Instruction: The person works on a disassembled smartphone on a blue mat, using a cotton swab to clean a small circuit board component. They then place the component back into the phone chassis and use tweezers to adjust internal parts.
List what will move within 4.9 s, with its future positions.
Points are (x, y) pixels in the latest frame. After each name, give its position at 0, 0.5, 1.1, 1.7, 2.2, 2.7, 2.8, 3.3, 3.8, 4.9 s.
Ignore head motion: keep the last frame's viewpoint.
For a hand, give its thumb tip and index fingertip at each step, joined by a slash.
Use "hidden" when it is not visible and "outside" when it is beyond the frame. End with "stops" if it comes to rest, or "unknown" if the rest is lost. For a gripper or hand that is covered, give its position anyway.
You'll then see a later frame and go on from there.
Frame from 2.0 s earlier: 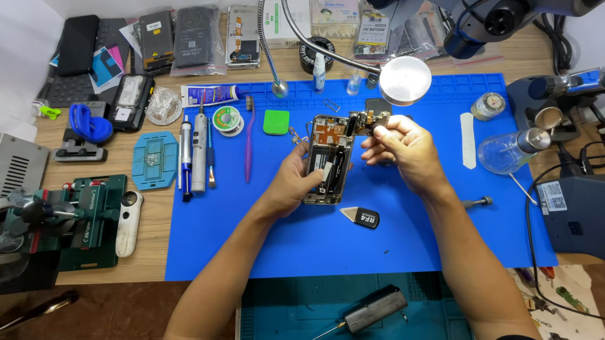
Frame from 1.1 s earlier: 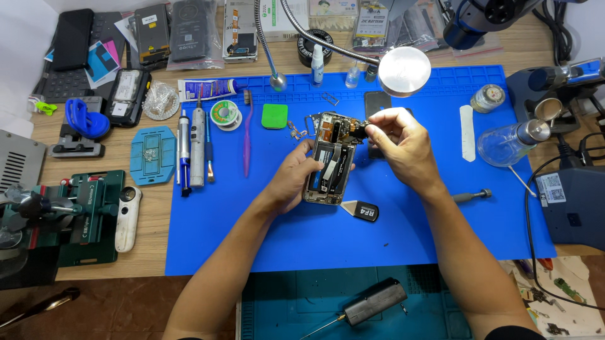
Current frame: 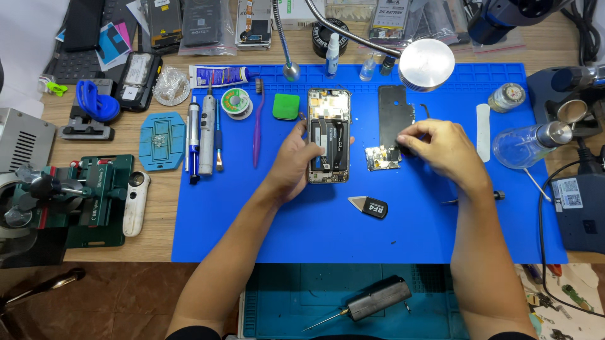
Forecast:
opened smartphone chassis: (329, 136) (348, 147) (330, 133) (325, 124) (322, 125) (321, 124) (321, 125) (320, 124) (284, 138) (305, 180)
left hand: (330, 149)/(327, 119) (345, 166)/(348, 132) (337, 137)/(331, 117) (330, 134)/(320, 113) (331, 137)/(316, 116) (333, 139)/(315, 118) (332, 139)/(315, 119) (334, 138)/(315, 118) (272, 138)/(271, 115) (298, 189)/(296, 186)
right hand: (401, 140)/(400, 138) (348, 140)/(352, 127) (345, 149)/(349, 136) (344, 154)/(341, 150) (344, 148)/(341, 150) (343, 147)/(341, 151) (344, 147)/(340, 151) (346, 146)/(343, 152) (359, 144)/(353, 136) (335, 155)/(329, 150)

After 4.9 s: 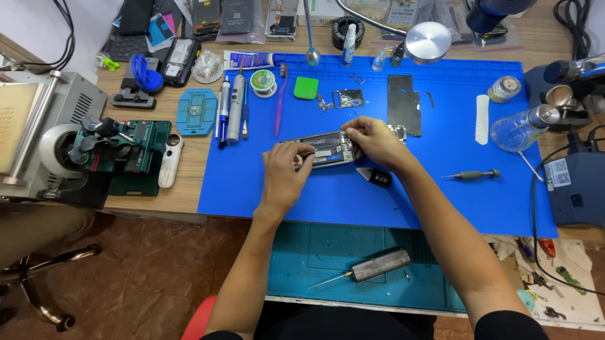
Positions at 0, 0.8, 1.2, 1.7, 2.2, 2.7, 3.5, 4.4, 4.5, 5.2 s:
left hand: (314, 155)/(313, 152) (195, 117)/(198, 114) (187, 113)/(198, 118) (190, 114)/(191, 117) (214, 85)/(215, 86) (211, 84)/(214, 84) (194, 111)/(196, 114) (209, 81)/(214, 77) (203, 78)/(209, 73) (178, 113)/(191, 114)
right hand: (347, 132)/(342, 128) (361, 116)/(356, 112) (366, 118)/(359, 117) (369, 120)/(363, 117) (369, 119)/(365, 119) (367, 119)/(363, 119) (367, 121)/(363, 120) stops

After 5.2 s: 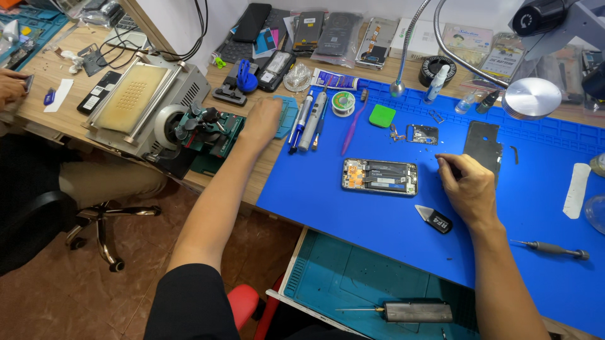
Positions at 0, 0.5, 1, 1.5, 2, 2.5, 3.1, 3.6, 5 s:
teal octagonal silicone pad: (282, 115) (282, 115) (282, 115) (282, 115) (283, 115) (315, 103) (423, 223) (514, 214) (432, 219)
black RF4 pry tool: (435, 219) (435, 219) (435, 219) (435, 219) (435, 219) (435, 219) (445, 220) (453, 220) (372, 136)
left hand: (262, 113)/(272, 115) (282, 88)/(287, 85) (277, 98)/(272, 96) (280, 85)/(279, 84) (292, 114)/(270, 100) (305, 88)/(293, 64) (390, 193)/(396, 149) (443, 226)/(453, 212) (387, 195)/(397, 156)
right hand: (443, 162)/(437, 158) (443, 158)/(439, 157) (442, 158)/(438, 157) (442, 159)/(438, 158) (440, 158)/(437, 156) (414, 166)/(421, 141) (431, 231)/(430, 206) (528, 227)/(536, 203) (459, 185)/(463, 147)

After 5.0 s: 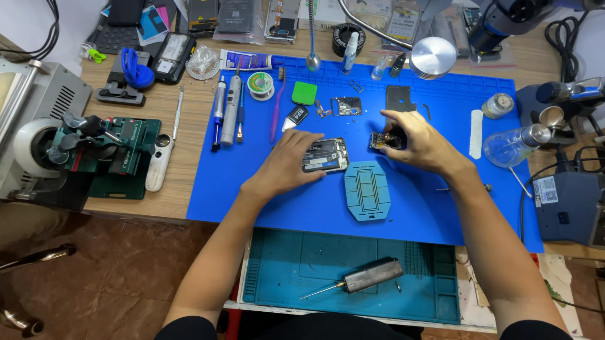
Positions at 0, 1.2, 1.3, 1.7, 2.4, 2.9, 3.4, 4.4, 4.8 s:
opened smartphone chassis: (312, 157) (313, 157) (313, 157) (300, 170) stops
small phone circuit board: (386, 142) (353, 109) stops
teal octagonal silicone pad: (367, 191) (367, 191) (367, 191) (360, 168) (354, 163) stops
left hand: (323, 176)/(324, 135) (321, 174)/(311, 133) (320, 177)/(316, 132) (295, 176)/(289, 144) (284, 177)/(287, 151) (284, 168)/(293, 153) (320, 162)/(326, 146) (346, 170)/(348, 162) (317, 157)/(314, 131)
right hand: (385, 152)/(382, 115) (370, 172)/(369, 134) (369, 224)/(365, 163) (357, 199)/(359, 137) (351, 189)/(353, 150) (323, 187)/(324, 147) (339, 157)/(339, 133) (357, 168)/(354, 160) (353, 173)/(351, 163)

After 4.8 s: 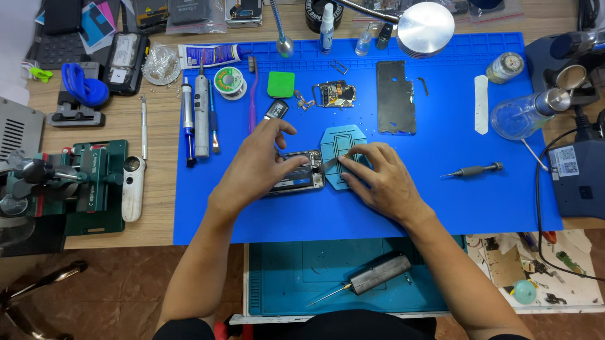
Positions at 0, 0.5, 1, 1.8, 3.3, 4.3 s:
left hand: (301, 161)/(292, 132) (326, 153)/(330, 146) (325, 166)/(328, 163) (325, 168)/(333, 159) (334, 174)/(335, 166) (331, 172)/(337, 162)
right hand: (343, 171)/(340, 159) (339, 180)/(338, 162) (335, 188)/(337, 154) (344, 166)/(340, 154) (346, 185)/(346, 163) (414, 102)/(440, 73)

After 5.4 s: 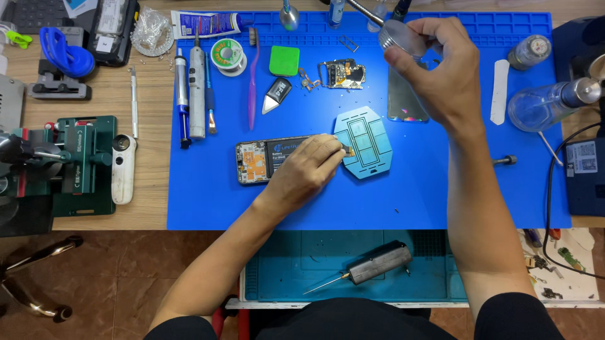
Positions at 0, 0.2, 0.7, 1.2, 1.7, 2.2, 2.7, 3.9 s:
round silver gooseneck lamp: (403, 40) (405, 39) (410, 36) stops
right hand: (390, 51)/(405, 30) (390, 47)/(407, 29) (395, 52)/(419, 17) (401, 60)/outside (453, 38)/(452, 27) outside outside outside

